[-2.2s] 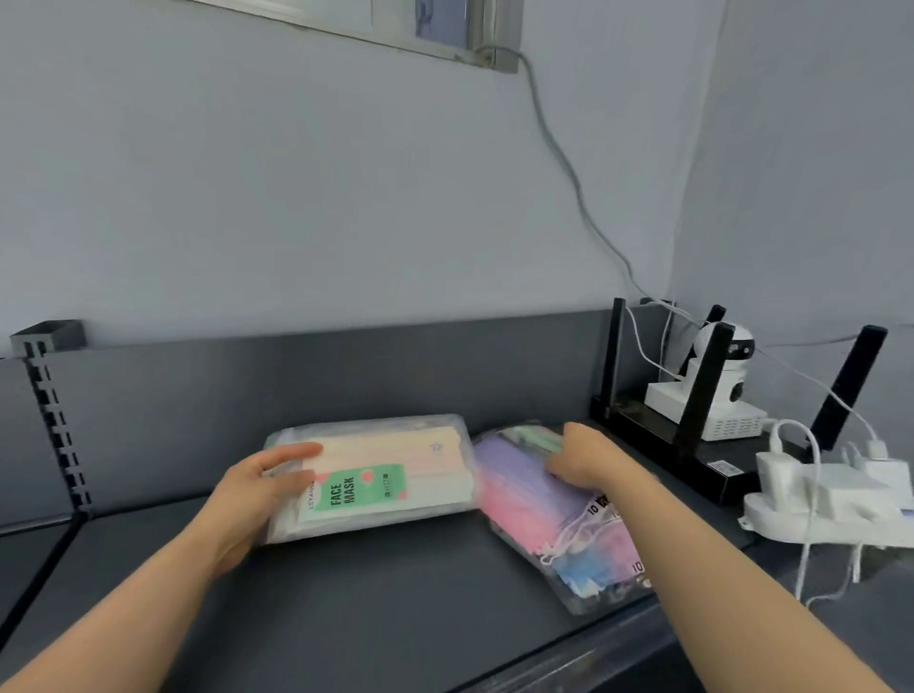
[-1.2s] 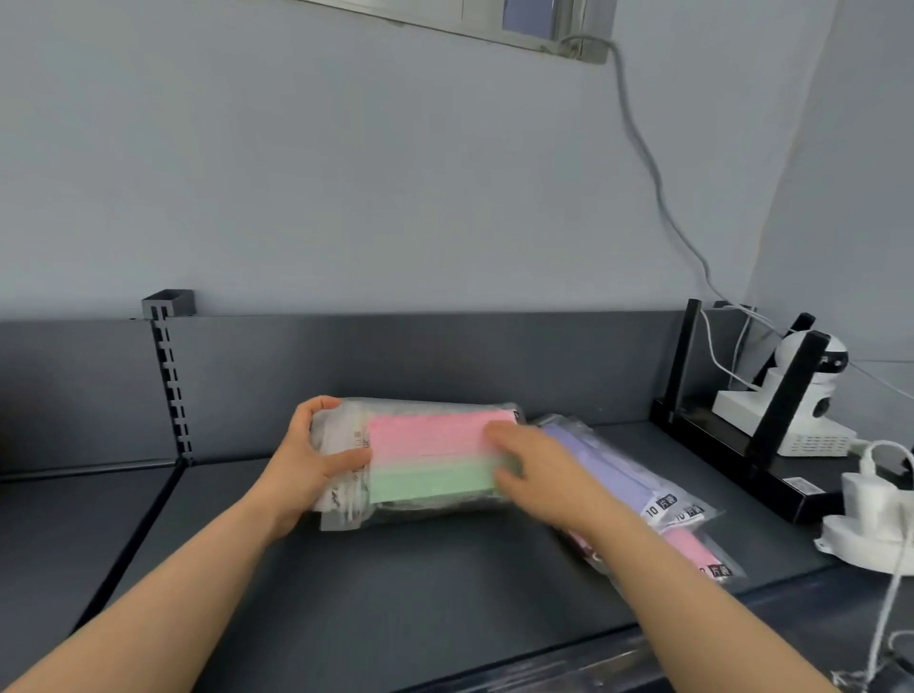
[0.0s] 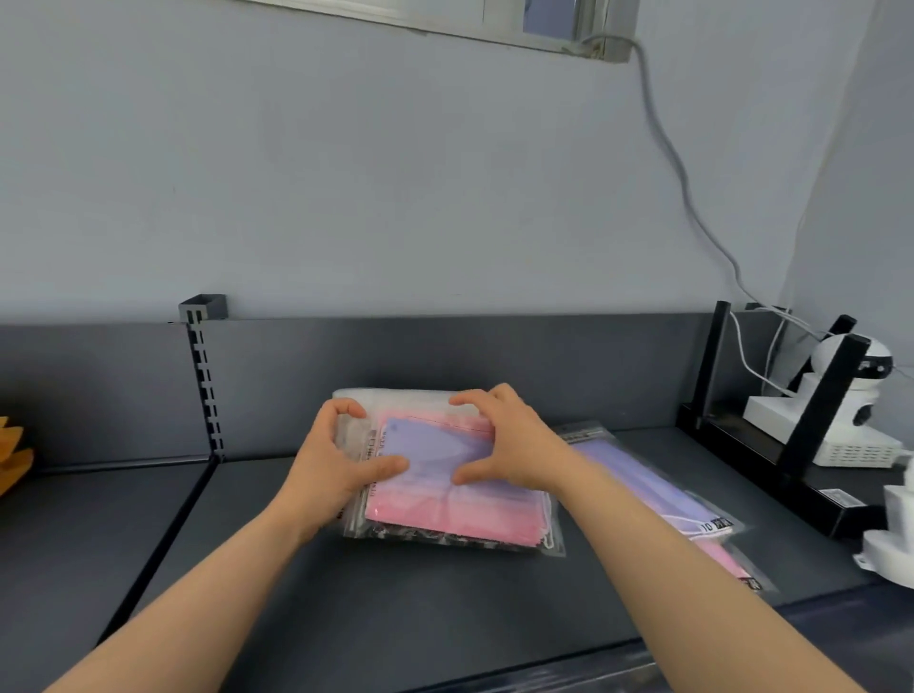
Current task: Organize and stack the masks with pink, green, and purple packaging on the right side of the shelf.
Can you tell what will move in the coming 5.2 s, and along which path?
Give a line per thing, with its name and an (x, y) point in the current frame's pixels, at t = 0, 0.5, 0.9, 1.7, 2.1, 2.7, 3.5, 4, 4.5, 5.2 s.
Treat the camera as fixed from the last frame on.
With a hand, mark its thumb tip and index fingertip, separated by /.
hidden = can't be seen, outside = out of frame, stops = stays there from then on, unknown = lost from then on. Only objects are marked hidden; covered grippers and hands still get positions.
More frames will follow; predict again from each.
stack of clear face mask packs: (421, 450) (427, 442) (426, 442) (429, 443) (431, 441) (431, 443) (436, 431) (422, 428) (380, 438) (187, 434)
pink and green mask pack: (428, 417) (452, 418) (448, 415) (469, 417) (480, 419) hidden hidden hidden hidden hidden
purple and pink mask pack: (643, 486) (612, 485) (626, 478) (465, 481) (482, 482) (466, 479) (464, 412) (442, 406) (395, 417) (170, 423)
pink and blue mask pack: (721, 560) (721, 560) (721, 560) (721, 560) (661, 542) (616, 458) (464, 477) (439, 456) (389, 470) (86, 494)
left hand: (409, 464)/(366, 419) (399, 459)/(375, 414) (395, 460)/(370, 411) (418, 483)/(375, 414) (420, 481)/(378, 415) (412, 479)/(370, 413) (407, 484)/(329, 364) (383, 471)/(314, 371) (355, 470)/(253, 381) (56, 462)/outside
right hand: (450, 478)/(448, 404) (576, 485)/(624, 455) (581, 479)/(637, 434) (462, 492)/(471, 397) (602, 519)/(659, 484) (584, 444)/(629, 364) (494, 489)/(498, 426) (473, 463)/(505, 392) (425, 475)/(440, 413) (136, 498)/(266, 413)

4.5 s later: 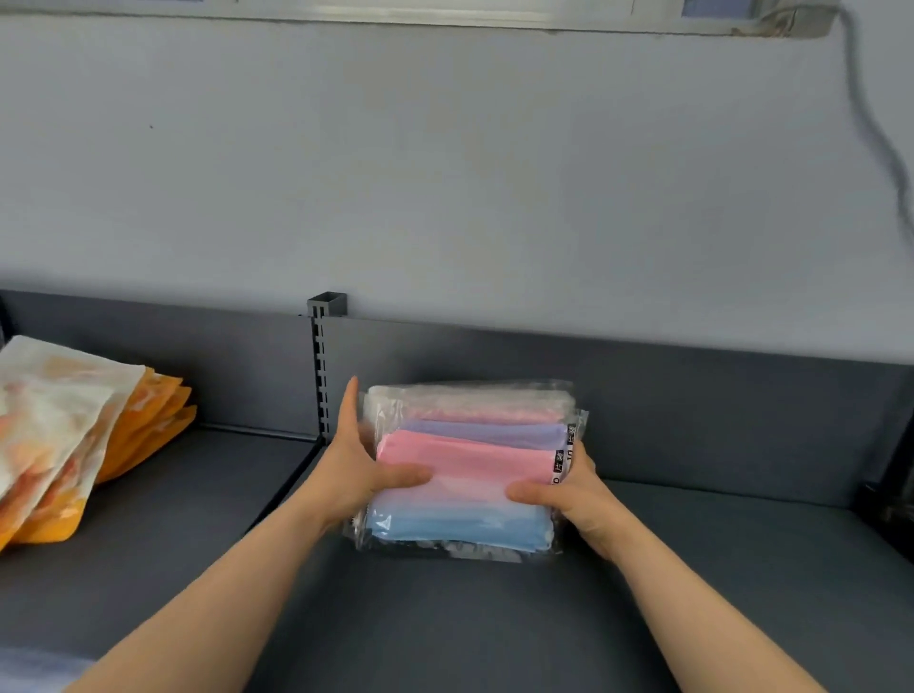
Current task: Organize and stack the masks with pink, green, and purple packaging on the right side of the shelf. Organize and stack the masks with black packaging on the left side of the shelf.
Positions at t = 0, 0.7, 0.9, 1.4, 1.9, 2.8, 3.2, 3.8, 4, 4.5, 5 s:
stack of clear face mask packs: (468, 450) (306, 413) (303, 420) (277, 423) (276, 394) stops
purple and pink mask pack: (483, 433) (305, 403) (289, 408) (248, 427) (238, 410) stops
pink and blue mask pack: (464, 490) (220, 453) (205, 460) (179, 516) (187, 497) stops
left hand: (433, 482)/(356, 376) (206, 421)/(172, 321) (193, 410)/(195, 325) (149, 442)/(163, 379) outside outside outside outside outside outside outside
right hand: (505, 501)/(532, 436) (252, 465)/(367, 407) (220, 464)/(359, 407) (204, 463)/(341, 404) outside/(100, 474) outside outside outside outside outside outside

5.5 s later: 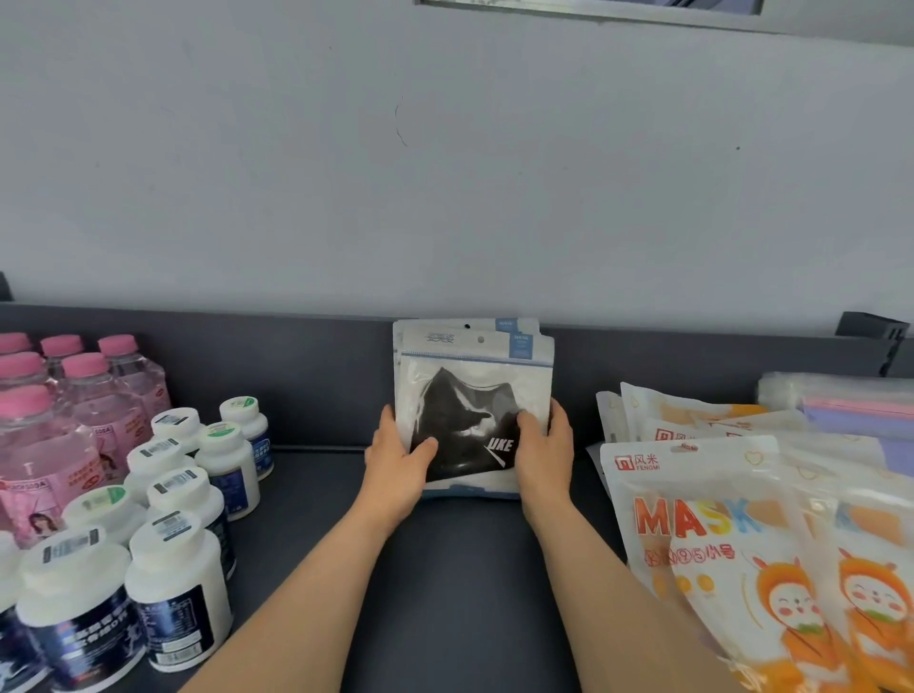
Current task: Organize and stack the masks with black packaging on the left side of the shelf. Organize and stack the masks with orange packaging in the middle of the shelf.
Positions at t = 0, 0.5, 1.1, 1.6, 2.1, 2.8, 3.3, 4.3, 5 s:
black mask pack: (471, 412) (464, 426) (461, 430) (470, 430) (468, 431) (468, 432) (468, 431) (473, 438) (473, 438)
stack of orange mask packs: (764, 540) (764, 540) (764, 540) (764, 540) (764, 540) (764, 540) (764, 540) (746, 556) (779, 541)
left hand: (430, 440)/(404, 404) (427, 445)/(409, 410) (421, 441)/(406, 419) (427, 441)/(410, 419) (431, 432)/(413, 415) (451, 440)/(398, 378) (451, 436)/(384, 372) (740, 566)/(575, 470) outside/(660, 473)
right hand: (523, 413)/(535, 394) (533, 437)/(509, 436) (537, 438)/(519, 451) (543, 435)/(522, 450) (534, 423)/(522, 429) (508, 418)/(548, 392) (516, 407)/(563, 383) outside (887, 553)/(849, 494)

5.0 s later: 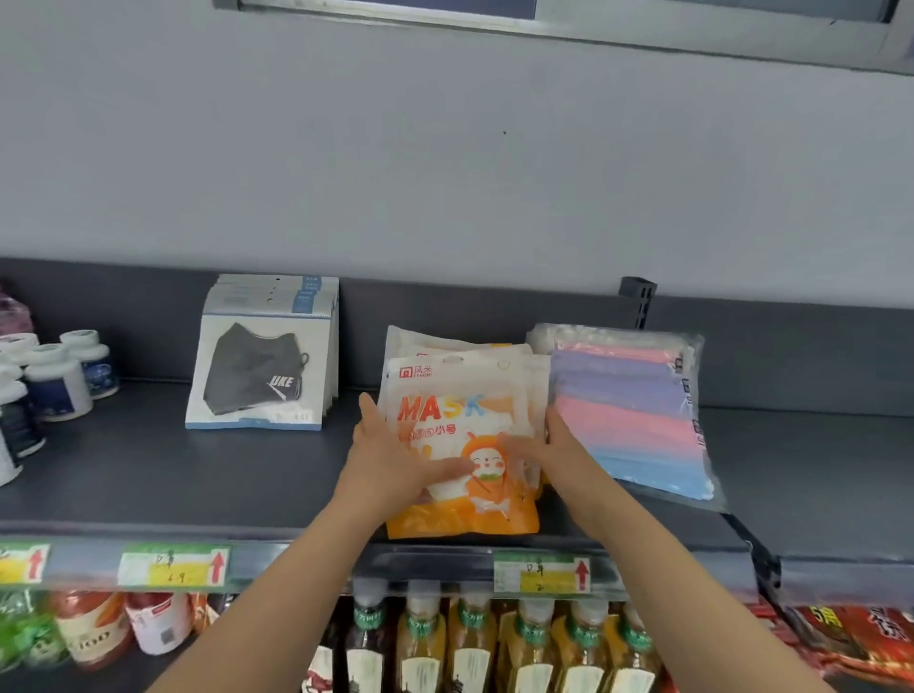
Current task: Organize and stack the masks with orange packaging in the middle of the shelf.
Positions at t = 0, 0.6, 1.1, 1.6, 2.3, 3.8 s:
left hand: (480, 470)/(370, 382) (483, 482)/(368, 367) (469, 467)/(362, 374) (448, 431)/(358, 373) (435, 387)/(359, 340) (456, 485)/(356, 372)
right hand: (494, 431)/(513, 400) (475, 456)/(519, 380) (478, 427)/(513, 396) (513, 374)/(496, 383) (495, 364)/(510, 353) (445, 461)/(524, 372)

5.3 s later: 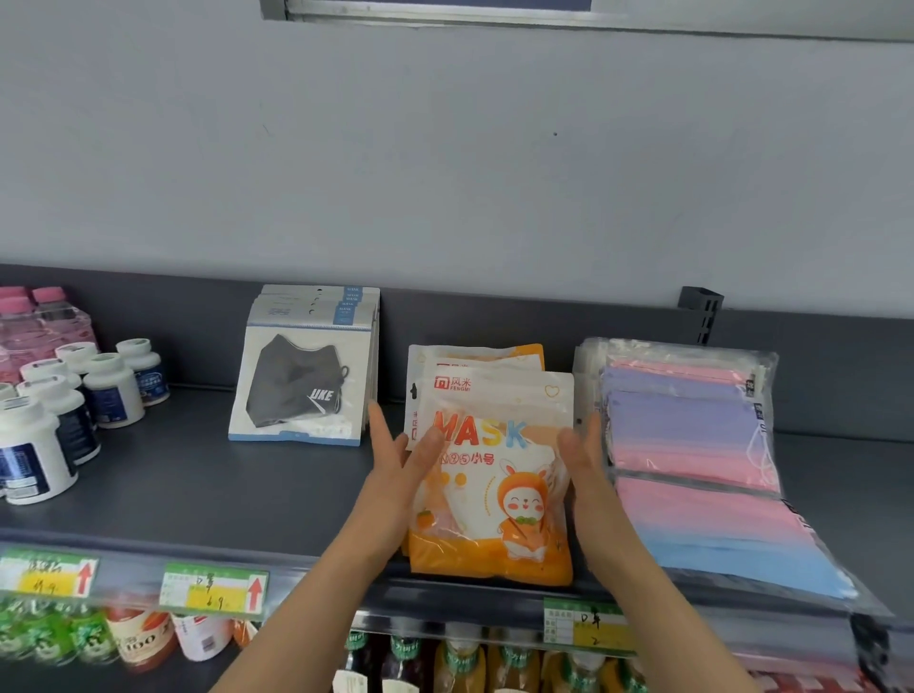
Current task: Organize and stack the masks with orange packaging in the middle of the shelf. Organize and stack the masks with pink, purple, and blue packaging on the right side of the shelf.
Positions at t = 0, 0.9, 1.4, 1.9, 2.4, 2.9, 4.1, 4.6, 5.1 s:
pink and blue mask pack: (721, 534) (721, 534) (721, 534) (721, 534) (721, 534) (721, 534) (721, 534) (791, 544) (816, 543)
left hand: (441, 428)/(370, 394) (479, 508)/(368, 392) (391, 363)/(390, 374) (393, 367)/(438, 410) (397, 371)/(445, 416) (395, 375)/(403, 372) (528, 401)/(524, 364) (672, 489)/(600, 454) (682, 496)/(613, 466)
right hand: (558, 433)/(580, 401) (534, 473)/(602, 414) (585, 376)/(563, 395) (591, 380)/(569, 401) (572, 378)/(550, 385) (575, 379)/(544, 385) (744, 436)/(709, 433) (823, 460)/(786, 479) (810, 460)/(774, 470)

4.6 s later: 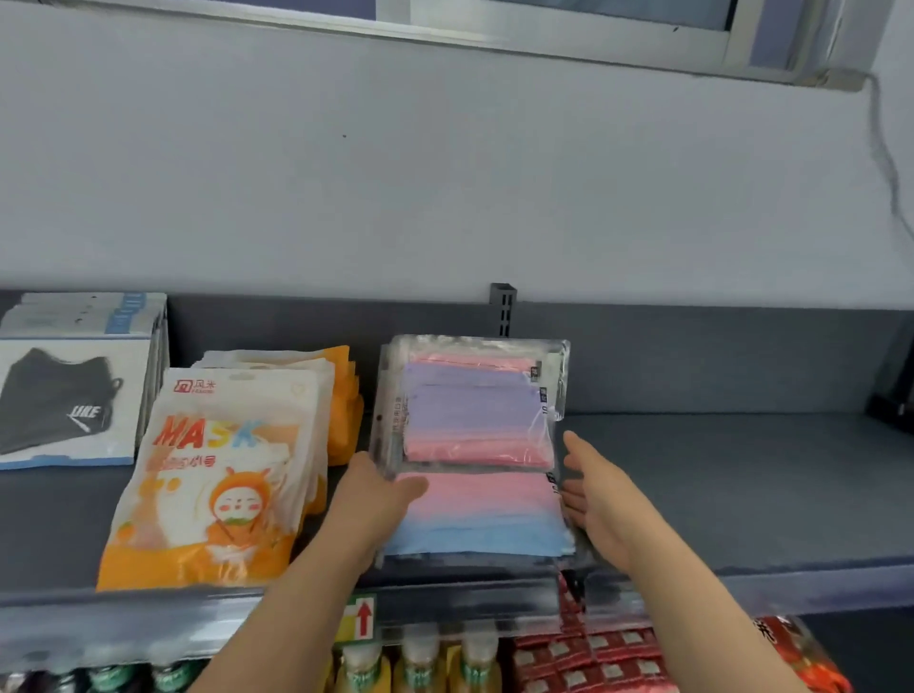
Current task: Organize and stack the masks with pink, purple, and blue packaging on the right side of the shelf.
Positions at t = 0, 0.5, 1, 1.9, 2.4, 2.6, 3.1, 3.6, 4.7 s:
stack of clear face mask packs: (474, 407) (474, 407) (480, 402) (477, 385) (459, 387) (464, 387) (469, 382) (474, 396) (465, 393)
purple and pink mask pack: (476, 426) (476, 426) (474, 397) (485, 369) (474, 369) (478, 370) (484, 367) (486, 381) (477, 375)
pink and blue mask pack: (477, 513) (493, 509) (491, 466) (494, 407) (484, 406) (486, 406) (489, 404) (490, 420) (482, 414)
left hand: (425, 475)/(376, 448) (436, 480)/(387, 459) (449, 453)/(388, 394) (454, 402)/(366, 361) (455, 401)/(370, 364) (455, 403)/(387, 373) (458, 401)/(416, 367) (463, 425)/(408, 365) (455, 411)/(361, 348)
right hand: (555, 433)/(546, 455) (549, 435)/(541, 448) (529, 468)/(557, 401) (528, 410)/(573, 367) (525, 404)/(526, 374) (526, 403)/(527, 371) (531, 395)/(543, 352) (535, 410)/(532, 373) (498, 407)/(555, 341)

